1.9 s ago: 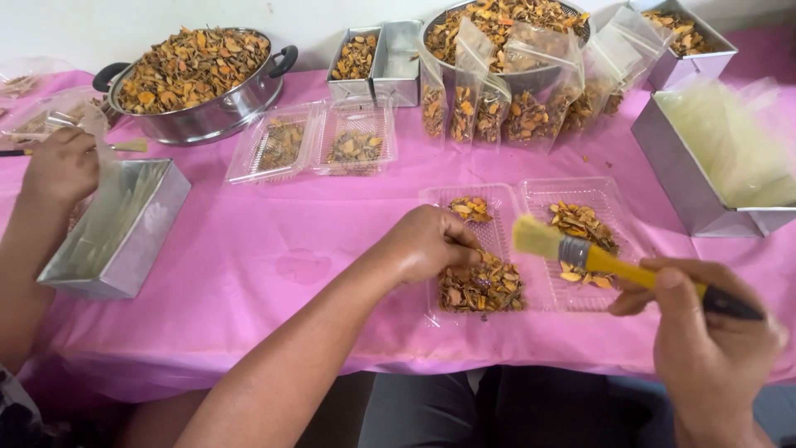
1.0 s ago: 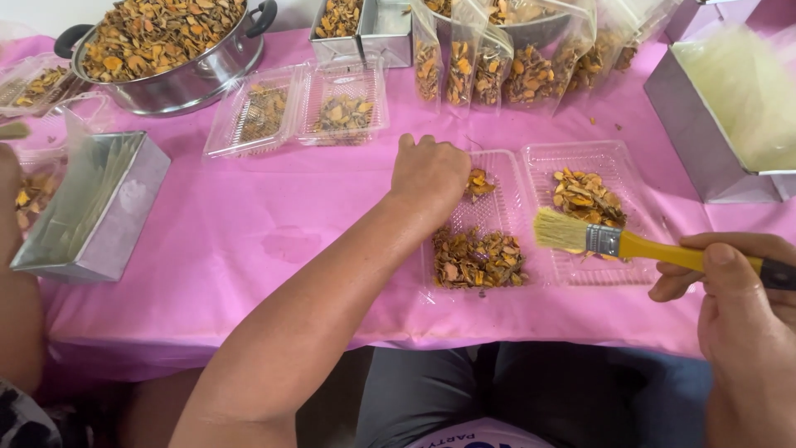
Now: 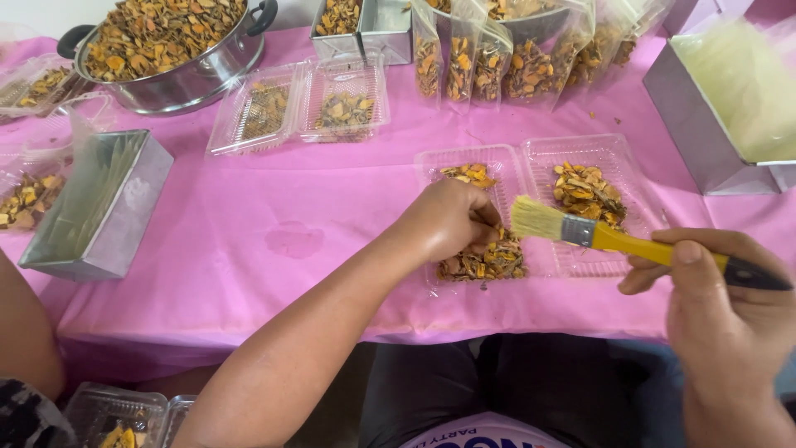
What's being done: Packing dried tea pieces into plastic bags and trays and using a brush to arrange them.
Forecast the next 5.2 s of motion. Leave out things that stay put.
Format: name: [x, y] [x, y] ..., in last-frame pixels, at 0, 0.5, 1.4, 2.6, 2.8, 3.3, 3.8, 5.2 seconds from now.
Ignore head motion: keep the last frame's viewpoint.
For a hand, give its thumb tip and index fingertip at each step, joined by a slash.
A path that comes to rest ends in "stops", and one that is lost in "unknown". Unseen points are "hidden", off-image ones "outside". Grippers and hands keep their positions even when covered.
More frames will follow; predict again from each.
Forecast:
left hand: [487, 234]/[501, 235] [487, 219]/[485, 211] [455, 178]/[465, 193] [462, 260]/[486, 270] [463, 267]/[484, 273] [459, 269]/[479, 277] [494, 248]/[495, 266] [459, 175]/[470, 187]
right hand: [677, 242]/[651, 238] [647, 233]/[625, 229] [724, 239]/[700, 233] [734, 250]/[706, 240] [726, 250]/[702, 242] [723, 250]/[696, 243] [683, 259]/[661, 254] [748, 237]/[721, 237]

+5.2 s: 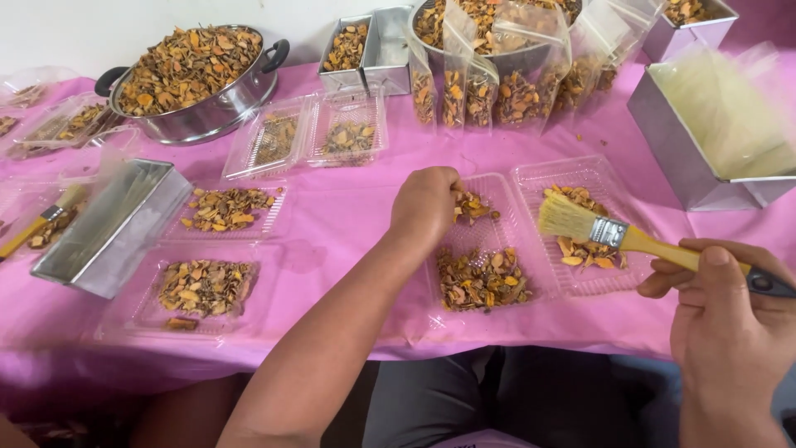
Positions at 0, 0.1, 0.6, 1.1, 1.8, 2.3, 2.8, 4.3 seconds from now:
left hand: [450, 194]/[461, 205] [446, 194]/[461, 202] [480, 257]/[483, 248] [479, 259]/[499, 268] [484, 242]/[486, 232] [457, 184]/[471, 189] [455, 251]/[452, 268] [493, 274]/[498, 260]
right hand: [713, 247]/[691, 248] [715, 251]/[689, 251] [703, 258]/[680, 254] [703, 263]/[679, 259] [624, 278]/[608, 272] [698, 271]/[675, 264] [695, 275]/[670, 265] [648, 288]/[630, 283]

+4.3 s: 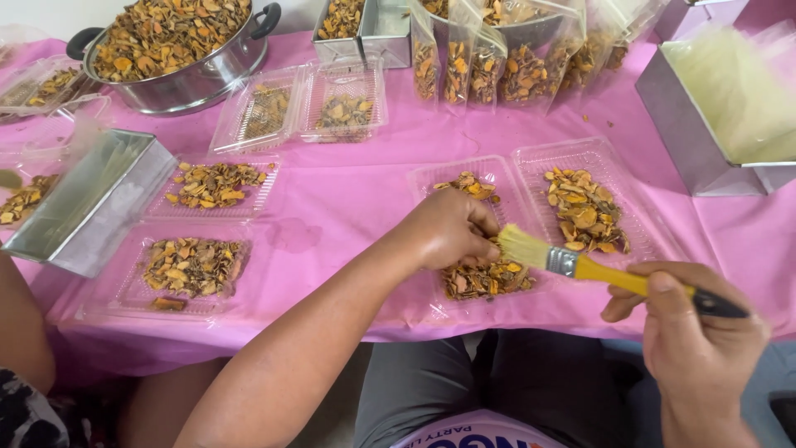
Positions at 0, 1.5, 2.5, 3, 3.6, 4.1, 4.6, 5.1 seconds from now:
left hand: [498, 259]/[503, 245] [497, 238]/[498, 225] [493, 240]/[494, 226] [487, 237]/[491, 219] [465, 173]/[477, 189] [453, 185]/[469, 198] [479, 265]/[473, 253] [466, 278]/[464, 265]
right hand: [662, 275]/[642, 270] [614, 233]/[600, 230] [614, 235]/[602, 227] [626, 232]/[614, 228] [690, 241]/[676, 232] [684, 248]/[670, 237] [671, 247]/[660, 243] [665, 249]/[654, 242]

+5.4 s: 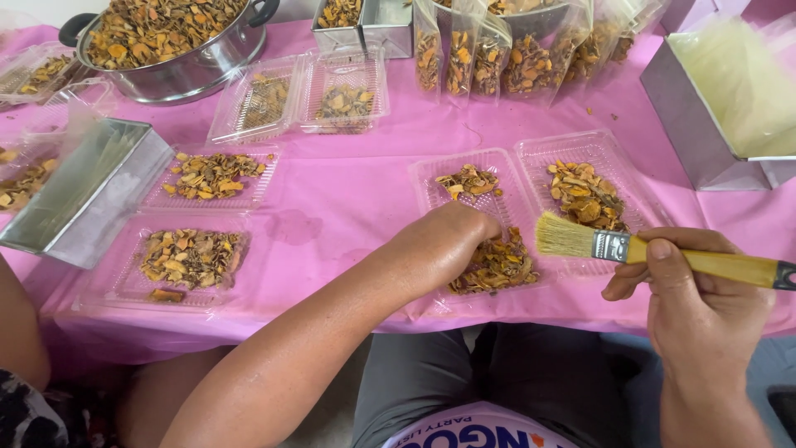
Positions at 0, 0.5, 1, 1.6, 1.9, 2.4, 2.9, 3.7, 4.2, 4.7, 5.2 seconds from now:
small orange dried tea slice: hidden [497, 242] [494, 232] [499, 227] [497, 221] [504, 212] [495, 218] [501, 231] [485, 177] hidden hidden
left hand: [461, 255]/[467, 260] [489, 247]/[502, 227] [489, 234]/[494, 213] [495, 235]/[500, 212] [491, 226]/[493, 203] [493, 216]/[494, 194] [492, 221]/[491, 191] [491, 228]/[504, 194] [478, 176]/[479, 151] [452, 169]/[464, 171] [461, 200]/[479, 195]
right hand: [658, 243]/[646, 236] [603, 258]/[592, 254] [606, 249]/[593, 247] [613, 246]/[605, 234] [634, 238]/[618, 232] [643, 220]/[632, 221] [582, 261]/[579, 250] [626, 229]/[613, 229] [644, 230]/[638, 230] [691, 237]/[676, 235] [681, 238]/[664, 233]

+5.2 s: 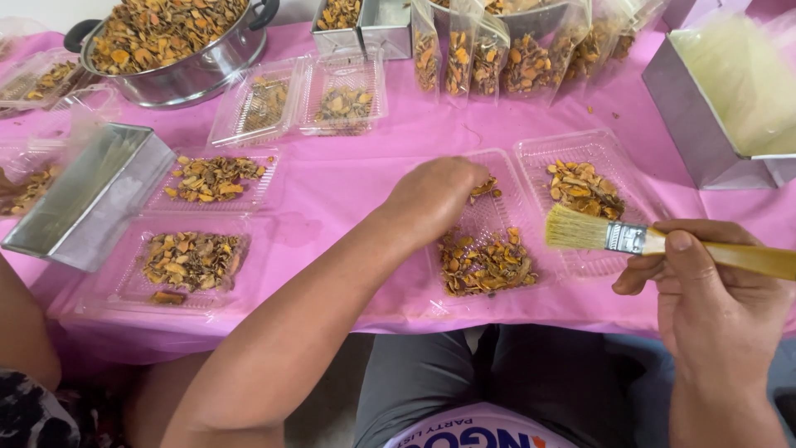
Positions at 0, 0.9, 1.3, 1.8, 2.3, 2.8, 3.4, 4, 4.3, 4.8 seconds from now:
left hand: [457, 198]/[474, 193] [451, 315]/[460, 306] [427, 303]/[444, 294] [442, 295]/[454, 278] [477, 260]/[501, 259] [495, 280]/[514, 278] [460, 271]/[504, 283] [470, 289]/[456, 291] [467, 289]/[458, 294] [477, 249]/[495, 199]
right hand: [675, 234]/[659, 230] [490, 266]/[462, 238] [505, 261]/[472, 240] [565, 264]/[527, 240] [579, 271]/[558, 244] [551, 273]/[531, 248] [538, 273]/[519, 248] [540, 273]/[518, 250] [542, 275]/[519, 249] [610, 295]/[594, 259]

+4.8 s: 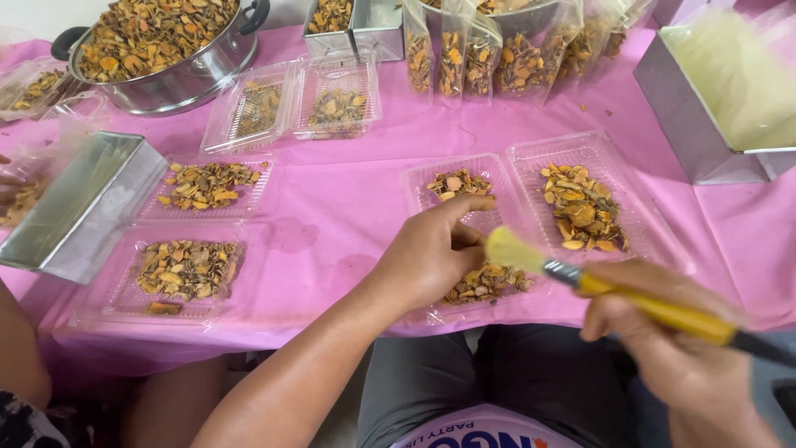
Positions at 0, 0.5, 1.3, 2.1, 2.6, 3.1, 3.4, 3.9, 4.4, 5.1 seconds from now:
small orange dried tea slice: hidden hidden hidden hidden [498, 243] [485, 194] hidden hidden hidden hidden
left hand: [479, 254]/[496, 202] [474, 246]/[481, 188] [458, 181]/[453, 192] [469, 261]/[483, 265] [494, 251]/[504, 208] [485, 209]/[492, 173] [460, 182]/[469, 184] [481, 269]/[482, 273] [464, 268]/[468, 279] [484, 259]/[493, 255]
right hand: [616, 299]/[598, 262] [591, 293]/[578, 263] [646, 234]/[634, 212] [636, 257]/[624, 228] [626, 261]/[608, 231] [634, 254]/[615, 238] [653, 255]/[642, 234] [653, 261]/[643, 237] [645, 261]/[637, 239] [604, 281]/[592, 256]

